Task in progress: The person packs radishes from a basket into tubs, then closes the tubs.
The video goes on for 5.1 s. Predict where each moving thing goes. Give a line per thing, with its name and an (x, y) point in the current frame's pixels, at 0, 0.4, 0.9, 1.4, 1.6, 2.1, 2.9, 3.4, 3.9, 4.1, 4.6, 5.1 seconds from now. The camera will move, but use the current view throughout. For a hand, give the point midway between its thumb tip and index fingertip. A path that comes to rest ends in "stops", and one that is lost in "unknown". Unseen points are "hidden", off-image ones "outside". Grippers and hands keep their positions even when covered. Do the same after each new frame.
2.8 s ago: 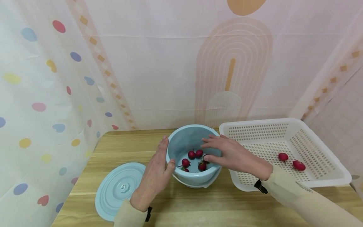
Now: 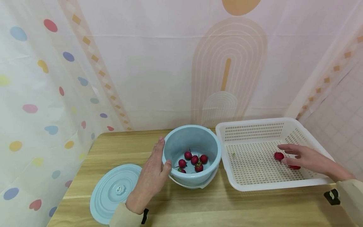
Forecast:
red radish: (278, 156) (278, 156) (279, 156) (278, 160) (278, 156) (278, 150) (282, 143) (272, 142) (259, 145) (253, 145) (235, 146) (212, 151)
right hand: (271, 152) (267, 152) (264, 159) (266, 160) (266, 157) (268, 150) (273, 144) (264, 143) (251, 146) (245, 146) (226, 148) (204, 153)

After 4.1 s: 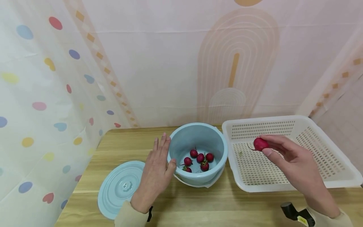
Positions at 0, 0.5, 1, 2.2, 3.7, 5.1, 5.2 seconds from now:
red radish: (261, 144) (242, 145) (218, 149) (194, 163) stops
right hand: (253, 145) (233, 147) (210, 152) (209, 154) (280, 155) (285, 153) (284, 154)

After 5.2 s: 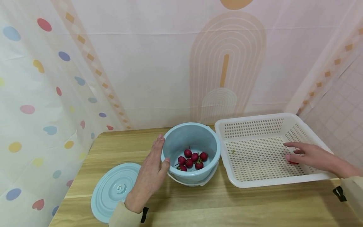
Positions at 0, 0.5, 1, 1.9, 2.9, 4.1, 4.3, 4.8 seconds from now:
red radish: (293, 161) (289, 158) (285, 159) (286, 154) (282, 151) (235, 145) (223, 146) (206, 151)
right hand: (275, 150) (274, 155) (271, 160) (274, 154) (271, 153) (224, 148) (213, 149) (195, 153)

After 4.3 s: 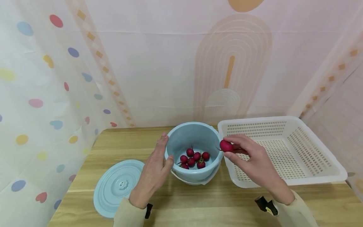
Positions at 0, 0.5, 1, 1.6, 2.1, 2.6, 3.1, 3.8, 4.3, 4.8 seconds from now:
red radish: (226, 146) (209, 150) (206, 153) (208, 164) stops
right hand: (216, 148) (198, 152) (195, 151) (204, 154) (206, 158) (193, 164) (166, 182) (142, 199) (140, 188) (140, 180)

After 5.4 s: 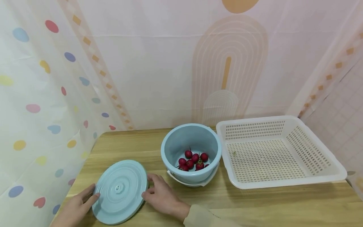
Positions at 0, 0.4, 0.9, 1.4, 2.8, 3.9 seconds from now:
light blue round lid: (120, 191) (115, 190) (109, 187) (110, 184) (163, 160) hidden
left hand: (91, 187) (83, 186) (74, 185) (72, 183) (121, 160) unknown
right hand: (136, 183) (131, 183) (131, 177) (136, 175) (190, 149) unknown

